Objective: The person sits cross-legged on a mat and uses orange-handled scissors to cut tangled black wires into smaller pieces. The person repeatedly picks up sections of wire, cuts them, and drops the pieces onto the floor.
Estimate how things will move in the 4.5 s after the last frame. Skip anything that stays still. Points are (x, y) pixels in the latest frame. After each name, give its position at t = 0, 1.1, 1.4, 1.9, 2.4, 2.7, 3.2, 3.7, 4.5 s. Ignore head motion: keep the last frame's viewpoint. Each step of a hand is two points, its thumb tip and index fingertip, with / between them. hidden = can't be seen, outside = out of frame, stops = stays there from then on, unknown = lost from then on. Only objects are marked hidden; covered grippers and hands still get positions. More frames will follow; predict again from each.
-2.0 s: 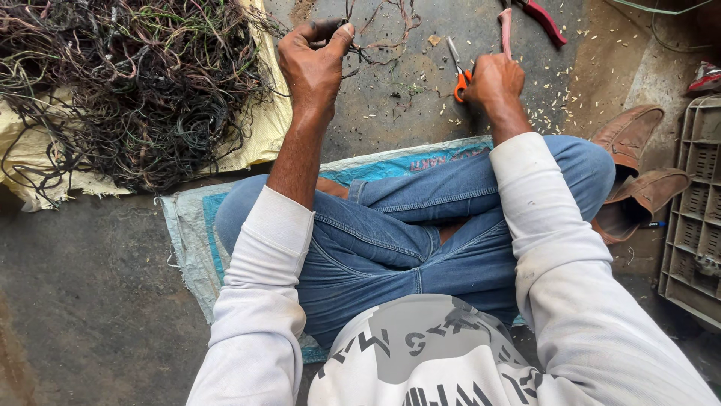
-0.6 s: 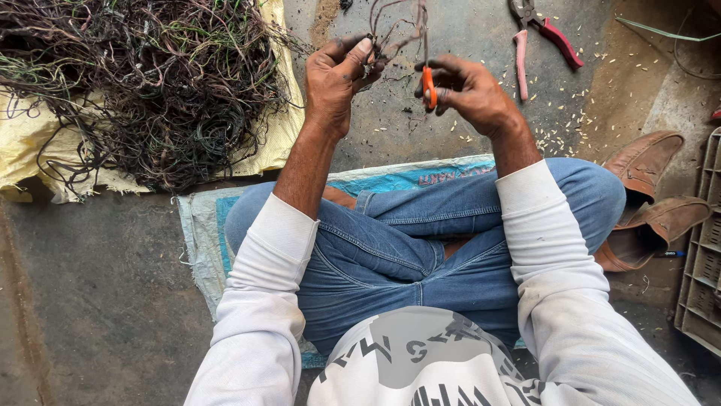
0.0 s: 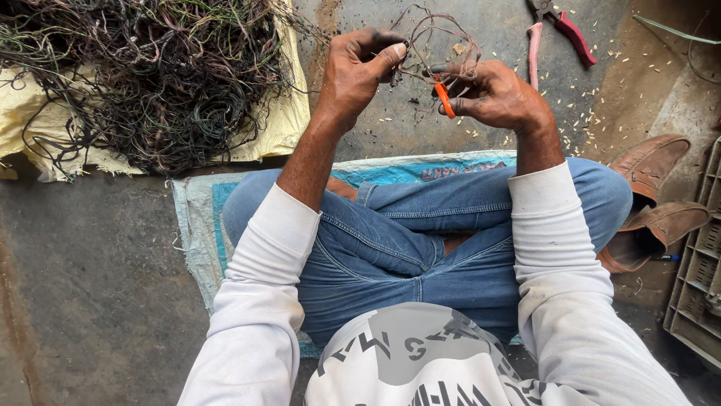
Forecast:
orange-handled scissors: (438, 88) (432, 83) (432, 82) (432, 84) (431, 85) (434, 87) (454, 85) (485, 86) (476, 88)
small tangled black wire bunch: (412, 54) (411, 64) (411, 66) (409, 69) (406, 74) (405, 75) (395, 55) (375, 38) (400, 32)
left hand: (401, 49)/(403, 46) (410, 61)/(411, 57) (409, 62)/(411, 56) (407, 65)/(411, 59) (408, 66)/(410, 59) (411, 69)/(413, 64) (398, 56)/(401, 51) (375, 29)/(375, 25) (387, 39)/(387, 10)
right hand: (447, 107)/(434, 73) (435, 112)/(428, 63) (433, 112)/(427, 65) (432, 111)/(425, 65) (432, 112)/(424, 62) (436, 108)/(428, 68) (458, 109)/(452, 68) (497, 109)/(499, 72) (484, 109)/(473, 72)

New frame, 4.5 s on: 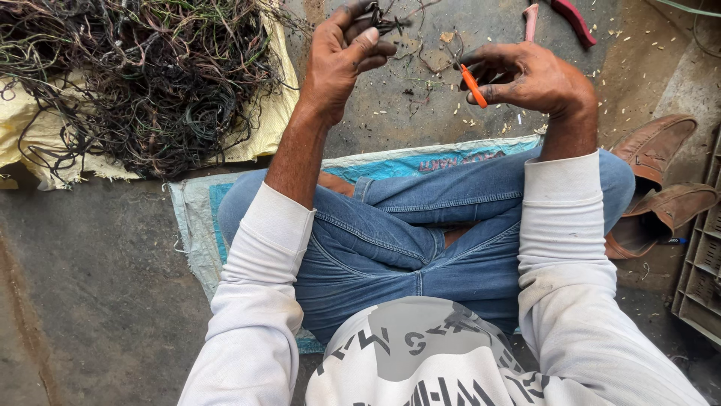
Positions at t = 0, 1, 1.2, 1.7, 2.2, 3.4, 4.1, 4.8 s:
orange-handled scissors: (467, 77) (473, 17) (470, 23) (488, 10) (476, 19) (468, 14) (488, 7) (501, 1)
small tangled black wire bunch: (385, 23) (388, 46) (388, 46) (377, 32) (378, 33) (371, 37) (380, 54) (387, 64)
left hand: (372, 31)/(372, 0) (379, 34)/(386, 38) (386, 34)/(393, 36) (381, 30)/(386, 32) (389, 40)/(378, 32) (390, 30)/(378, 34) (382, 29)/(367, 33) (401, 42)/(389, 40)
right hand: (477, 99)/(465, 61) (485, 54)/outside (484, 53)/outside (525, 19)/outside (502, 21)/(463, 11) (483, 22)/(456, 22) (507, 11)/(475, 13) (523, 1)/(489, 8)

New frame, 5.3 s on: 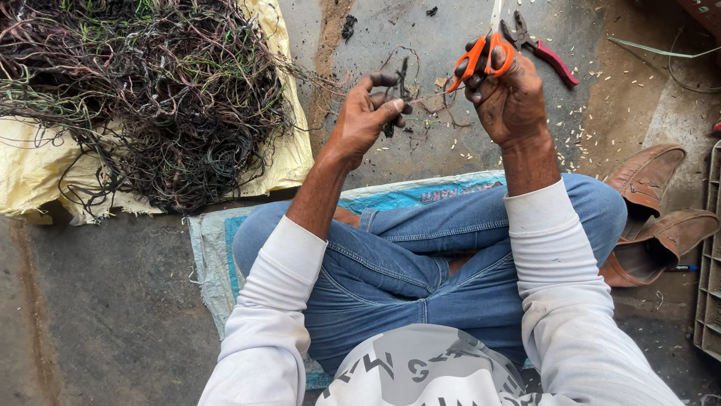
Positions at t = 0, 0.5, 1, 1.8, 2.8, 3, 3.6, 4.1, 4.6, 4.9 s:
orange-handled scissors: (490, 47) (440, 92) (406, 117) (416, 112) (412, 120) (411, 120) (408, 128) (442, 124) (484, 106) (488, 106)
small tangled black wire bunch: (398, 99) (356, 72) (362, 75) (375, 79) (384, 91) (386, 88) (389, 92) (365, 103) (345, 97) (366, 95)
left hand: (400, 102)/(393, 84) (367, 79)/(358, 64) (366, 77)/(365, 63) (380, 86)/(378, 67) (387, 101)/(380, 82) (386, 102)/(380, 84) (386, 105)/(382, 88) (371, 113)/(363, 103) (348, 112)/(341, 92) (368, 102)/(367, 89)
right hand: (504, 50)/(475, 49) (446, 116)/(441, 84) (422, 133)/(411, 105) (434, 131)/(422, 100) (423, 134)/(410, 100) (423, 137)/(411, 104) (421, 129)/(413, 111) (451, 134)/(451, 107) (490, 104)/(503, 101) (476, 97)/(477, 86)

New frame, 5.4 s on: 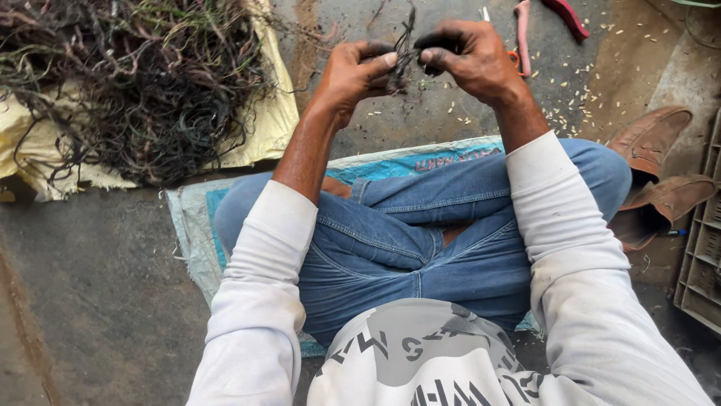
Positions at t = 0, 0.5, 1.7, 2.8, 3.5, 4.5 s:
small tangled black wire bunch: (403, 54) hidden hidden hidden outside outside
thin wire strands: hidden (379, 14) (389, 22) (411, 37) (421, 36) (415, 27)
left hand: (394, 58)/(396, 51) (365, 39)/(364, 36) (376, 17)/outside (387, 63)/(379, 43) (349, 1)/outside (372, 32)/(373, 27)
right hand: (424, 58)/(419, 45) outside (404, 14)/(395, 7) (441, 18)/(434, 14) (433, 25)/(427, 20) (448, 13)/(443, 2)

